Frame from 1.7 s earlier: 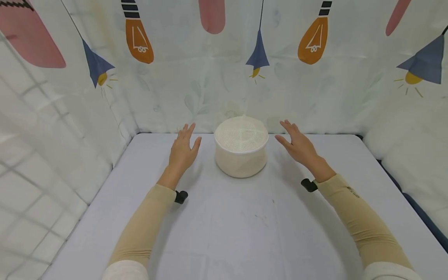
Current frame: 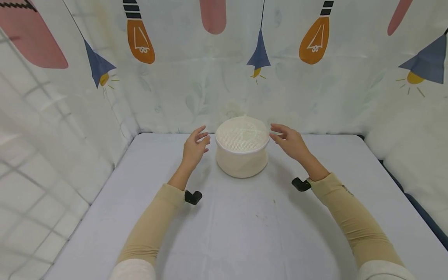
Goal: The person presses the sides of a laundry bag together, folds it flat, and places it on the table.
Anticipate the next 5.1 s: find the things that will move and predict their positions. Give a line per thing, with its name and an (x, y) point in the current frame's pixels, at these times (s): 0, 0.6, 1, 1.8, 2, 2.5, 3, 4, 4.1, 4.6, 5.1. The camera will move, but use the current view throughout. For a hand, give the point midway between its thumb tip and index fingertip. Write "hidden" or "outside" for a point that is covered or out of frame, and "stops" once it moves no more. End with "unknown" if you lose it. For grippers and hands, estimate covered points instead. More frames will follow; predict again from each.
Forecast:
left hand: (200, 131) (204, 131) (207, 132) (211, 136) (211, 136) (212, 136) (212, 137) (211, 140) stops
right hand: (265, 129) (263, 133) (261, 134) (261, 136) (260, 136) (259, 137) (259, 138) (257, 140) stops

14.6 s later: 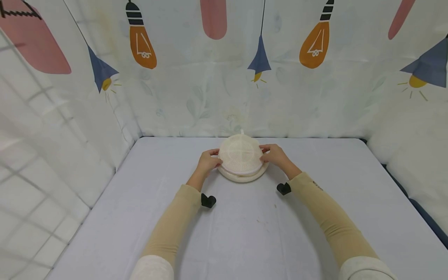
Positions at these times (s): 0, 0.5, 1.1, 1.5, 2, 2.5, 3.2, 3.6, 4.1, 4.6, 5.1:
right hand: (254, 153) (255, 152) (255, 150) (254, 151) (252, 152) (251, 153) (245, 153) (241, 154) unknown

